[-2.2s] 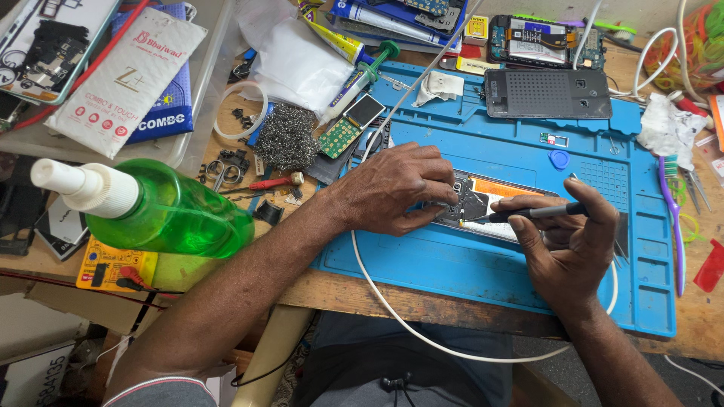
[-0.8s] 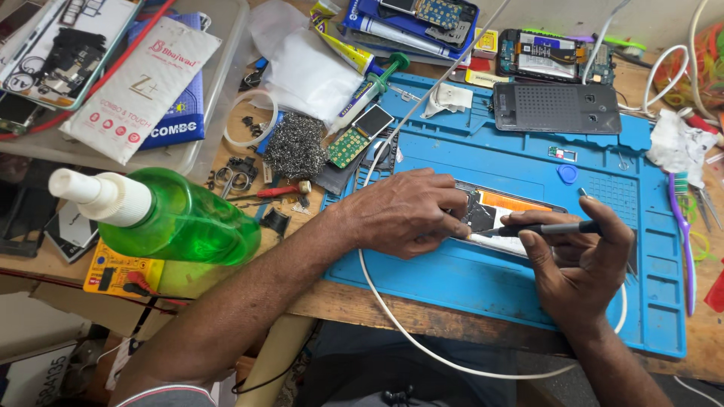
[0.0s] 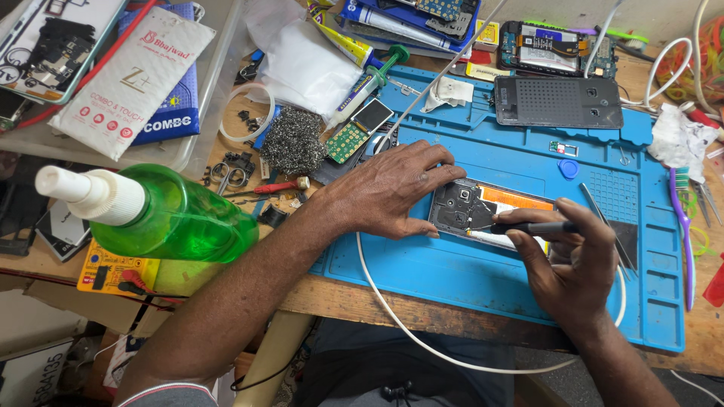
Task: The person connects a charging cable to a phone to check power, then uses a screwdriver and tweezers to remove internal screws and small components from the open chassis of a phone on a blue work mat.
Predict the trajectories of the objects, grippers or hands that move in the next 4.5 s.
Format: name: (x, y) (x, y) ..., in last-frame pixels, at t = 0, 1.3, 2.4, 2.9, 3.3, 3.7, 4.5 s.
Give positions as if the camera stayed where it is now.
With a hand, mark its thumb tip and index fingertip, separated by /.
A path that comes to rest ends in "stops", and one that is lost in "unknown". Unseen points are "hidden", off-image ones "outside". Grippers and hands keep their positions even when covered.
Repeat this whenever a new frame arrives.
black and grey precision screwdriver: (536, 227) (514, 217) (513, 216) (508, 216) (650, 121) (647, 125) (517, 173)
left hand: (430, 240)/(463, 172) (424, 243)/(459, 167) (422, 242)/(458, 162) (420, 236)/(457, 165) (425, 234)/(457, 165) (424, 239)/(455, 167) (412, 226)/(444, 163)
right hand: (515, 236)/(554, 198) (493, 231)/(519, 184) (483, 225)/(511, 175) (489, 229)/(519, 183) (628, 117)/(688, 82) (623, 125)/(682, 90) (505, 176)/(542, 130)

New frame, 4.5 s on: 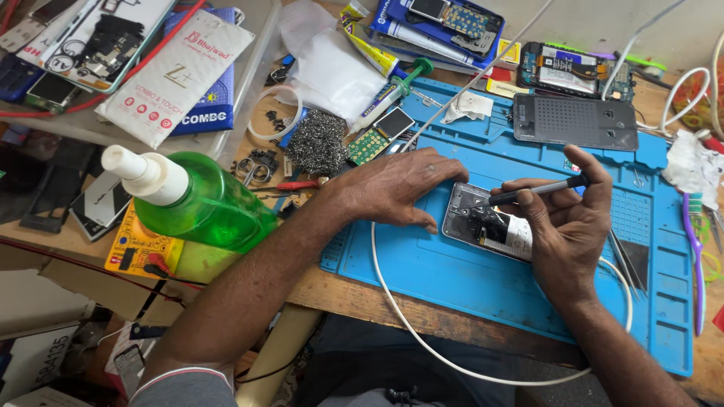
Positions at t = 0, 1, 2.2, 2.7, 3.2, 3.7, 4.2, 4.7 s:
black and grey precision screwdriver: (536, 190) (531, 193) (502, 209) (484, 193) (481, 195) (488, 194) (590, 175) (662, 148)
left hand: (430, 235)/(464, 176) (413, 240)/(457, 216) (437, 246)/(471, 175) (438, 246)/(470, 173) (437, 244)/(470, 175) (438, 244)/(472, 178) (440, 243)/(474, 181) (441, 249)/(476, 183)
right hand: (524, 193)/(563, 151) (519, 196)/(556, 155) (489, 219)/(509, 179) (465, 208)/(478, 156) (474, 220)/(470, 168) (474, 207)/(478, 154) (559, 177)/(620, 132) (641, 146)/(703, 113)

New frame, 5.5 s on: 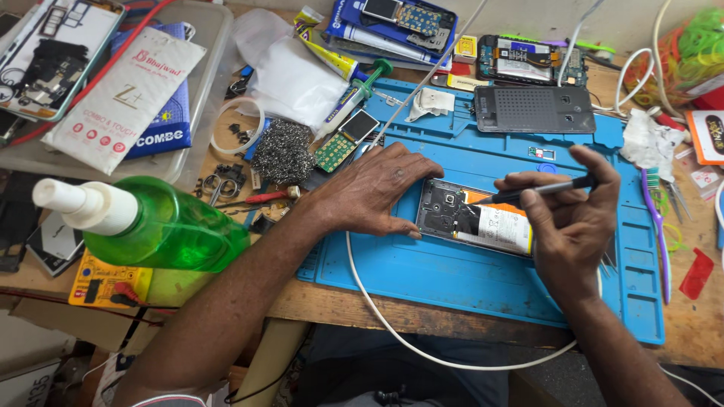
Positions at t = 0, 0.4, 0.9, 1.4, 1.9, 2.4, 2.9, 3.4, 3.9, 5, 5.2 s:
black and grey precision screwdriver: (536, 190) (524, 196) (520, 197) (515, 199) (484, 195) (478, 189) (499, 189) (503, 192) (497, 194) (483, 193) (478, 192)
left hand: (413, 245)/(437, 174) (411, 244)/(437, 175) (412, 246)/(438, 177) (412, 246)/(438, 179) (417, 247)/(442, 187) (413, 243)/(438, 188) (412, 243)/(443, 206) (412, 245)/(439, 210) (411, 245)/(441, 201) (412, 245)/(440, 175) (410, 244)/(439, 173)
right hand: (525, 191)/(572, 155) (509, 198)/(549, 161) (506, 201)/(541, 163) (504, 204)/(537, 167) (459, 203)/(481, 156) (471, 210)/(474, 152) (477, 200)/(506, 155) (484, 198)/(515, 155) (476, 204)/(505, 161) (456, 197)/(478, 151) (453, 199)/(473, 155)

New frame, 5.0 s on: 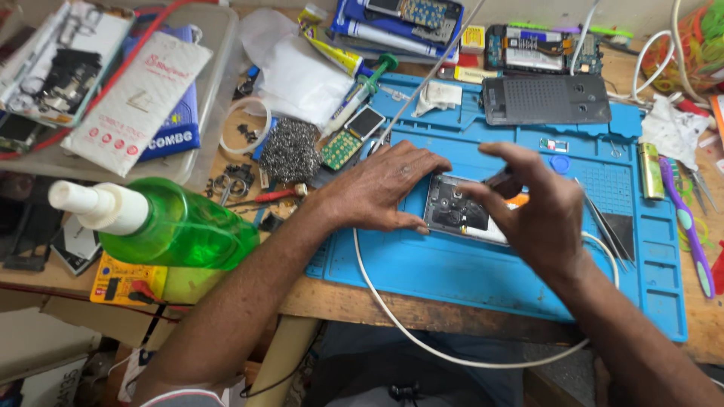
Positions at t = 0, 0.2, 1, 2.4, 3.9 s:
black and grey precision screwdriver: (492, 183) (486, 182) (641, 117) (533, 168) (501, 181)
right hand: (465, 187)/(485, 140) (461, 190)/(481, 144) (615, 120)/(683, 77) (524, 168)/(559, 126) (481, 200)/(494, 149)

